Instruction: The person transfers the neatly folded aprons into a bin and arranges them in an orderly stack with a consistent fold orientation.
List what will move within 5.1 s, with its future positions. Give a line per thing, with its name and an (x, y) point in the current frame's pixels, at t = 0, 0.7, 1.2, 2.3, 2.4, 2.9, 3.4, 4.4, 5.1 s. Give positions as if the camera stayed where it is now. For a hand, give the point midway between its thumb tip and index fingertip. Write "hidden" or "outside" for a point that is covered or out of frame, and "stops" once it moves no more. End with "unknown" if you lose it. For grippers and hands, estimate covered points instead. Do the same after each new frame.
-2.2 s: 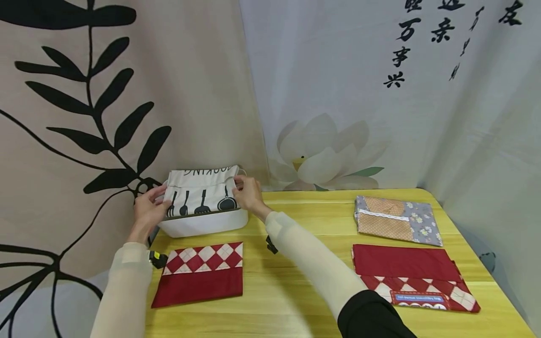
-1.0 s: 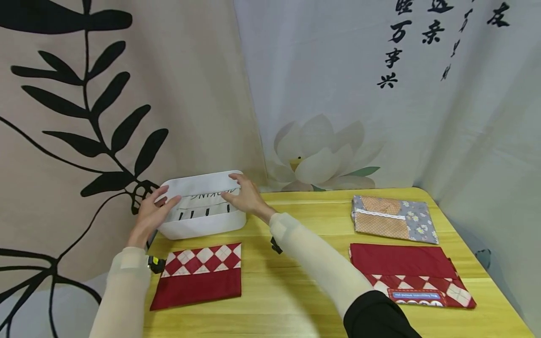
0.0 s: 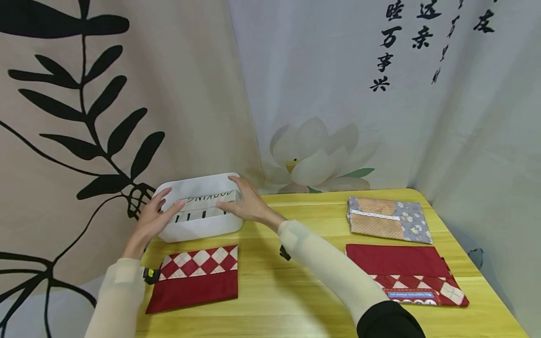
left hand: (171, 194) (168, 206) (165, 220) (164, 253) (165, 255) (165, 264) (167, 269) (164, 277) (167, 276)
right hand: (218, 189) (229, 195) (235, 206) (232, 249) (232, 252) (229, 261) (228, 264) (230, 263) (233, 265)

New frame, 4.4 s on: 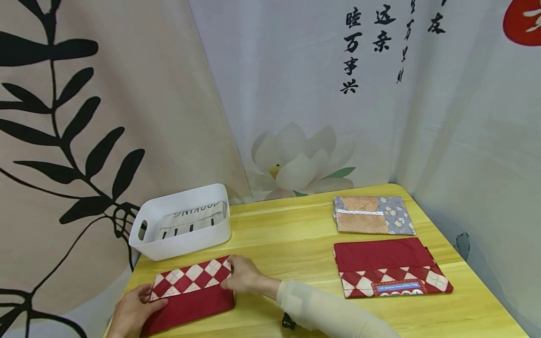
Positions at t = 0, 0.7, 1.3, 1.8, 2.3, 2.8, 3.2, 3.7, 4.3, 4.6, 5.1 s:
red apron with diamond band: (190, 293) (195, 293) (196, 291) (201, 286) (206, 279) (205, 269) (206, 259) (204, 248) (199, 238) (197, 234) (194, 227)
left hand: (153, 296) (156, 294) (156, 289) (162, 282) (166, 273) (163, 264) (162, 254) (160, 244) (153, 233) (151, 229) (149, 222)
right hand: (220, 274) (223, 276) (226, 267) (230, 261) (237, 254) (237, 244) (238, 235) (237, 225) (231, 215) (230, 212) (226, 206)

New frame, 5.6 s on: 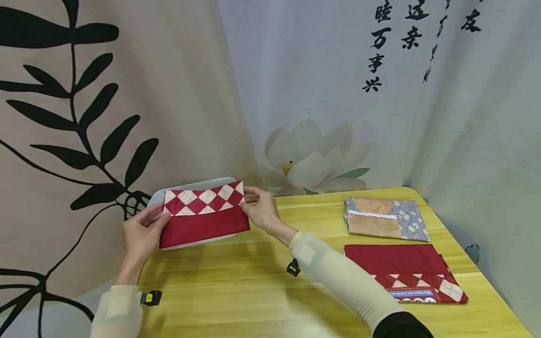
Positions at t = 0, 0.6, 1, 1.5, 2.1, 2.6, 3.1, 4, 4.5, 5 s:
red apron with diamond band: (204, 215) (198, 209) (196, 207) (193, 205) (191, 200) (190, 202) (188, 205) (199, 213) stops
left hand: (161, 206) (156, 203) (155, 201) (154, 198) (153, 192) (151, 195) (151, 198) (169, 196) (178, 198) (187, 201)
right hand: (236, 196) (230, 191) (227, 189) (223, 187) (222, 184) (218, 186) (217, 189) (210, 193) (211, 194) (220, 196)

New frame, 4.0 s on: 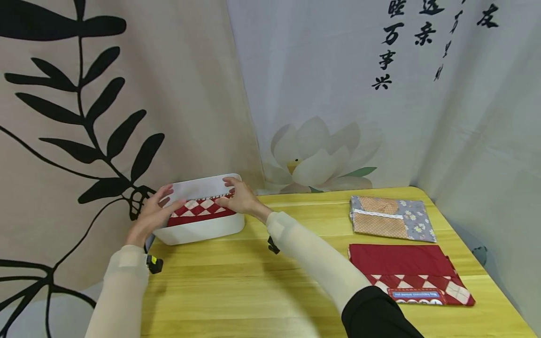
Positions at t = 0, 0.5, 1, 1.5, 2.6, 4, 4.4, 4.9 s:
left hand: (174, 192) (183, 194) (192, 197) (205, 202) (240, 215) (321, 242) (339, 247) (353, 253)
right hand: (215, 189) (216, 190) (225, 193) (240, 198) (273, 215) (347, 232) (365, 239) (388, 247)

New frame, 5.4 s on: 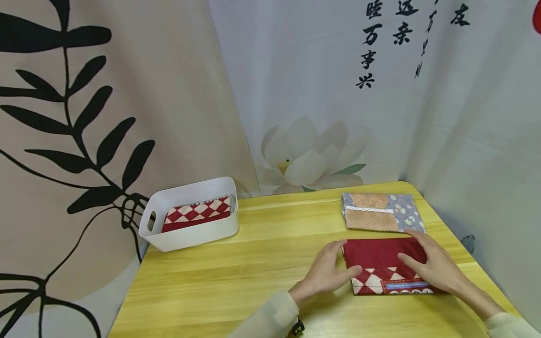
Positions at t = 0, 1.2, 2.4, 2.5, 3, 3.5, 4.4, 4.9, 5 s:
red diamond apron with blue label: (396, 266) (396, 266) (391, 264) (389, 263) (375, 255) (360, 248) (335, 234) (324, 231) (321, 230)
left hand: (348, 252) (352, 259) (337, 251) (336, 250) (322, 244) (308, 238) (284, 227) (273, 225) (270, 224)
right hand: (395, 243) (423, 250) (425, 248) (422, 247) (409, 240) (394, 233) (367, 219) (356, 216) (354, 215)

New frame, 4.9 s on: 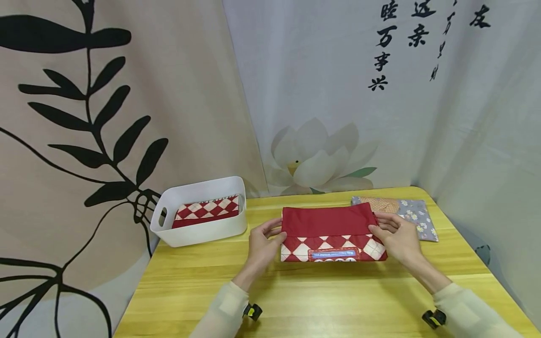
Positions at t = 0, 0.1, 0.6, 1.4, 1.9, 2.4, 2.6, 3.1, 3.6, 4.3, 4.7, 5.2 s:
red diamond apron with blue label: (331, 234) (329, 233) (318, 230) (297, 224) (288, 222) (278, 219) (274, 219) (263, 216) (254, 212) (244, 206) (236, 204) (227, 202)
left hand: (280, 225) (277, 225) (267, 222) (248, 217) (239, 216) (230, 214) (226, 214) (216, 212) (207, 207) (197, 203) (190, 202) (182, 200)
right hand: (365, 220) (363, 219) (351, 215) (331, 208) (322, 206) (312, 204) (308, 203) (298, 199) (287, 195) (275, 190) (269, 188) (260, 186)

